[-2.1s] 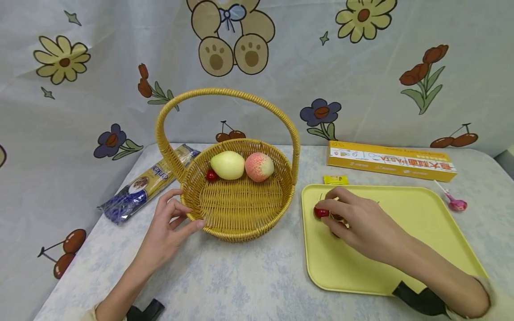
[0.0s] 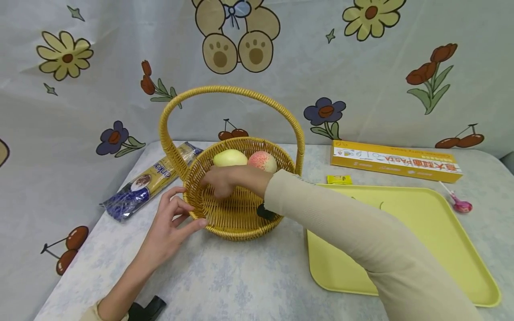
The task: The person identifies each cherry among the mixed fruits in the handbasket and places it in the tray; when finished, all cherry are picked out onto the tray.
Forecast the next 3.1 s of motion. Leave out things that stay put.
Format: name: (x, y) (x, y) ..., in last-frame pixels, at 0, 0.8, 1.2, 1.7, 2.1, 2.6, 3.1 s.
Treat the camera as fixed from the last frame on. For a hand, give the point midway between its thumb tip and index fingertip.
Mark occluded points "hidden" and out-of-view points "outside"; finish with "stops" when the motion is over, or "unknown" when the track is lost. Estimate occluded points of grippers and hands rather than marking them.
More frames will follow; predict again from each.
red cherry: hidden (215, 184) (221, 185) (245, 189) (294, 204) (348, 217) (375, 223)
right hand: (212, 192) (213, 185) (213, 182) (242, 189) (294, 210) (347, 222) (375, 229)

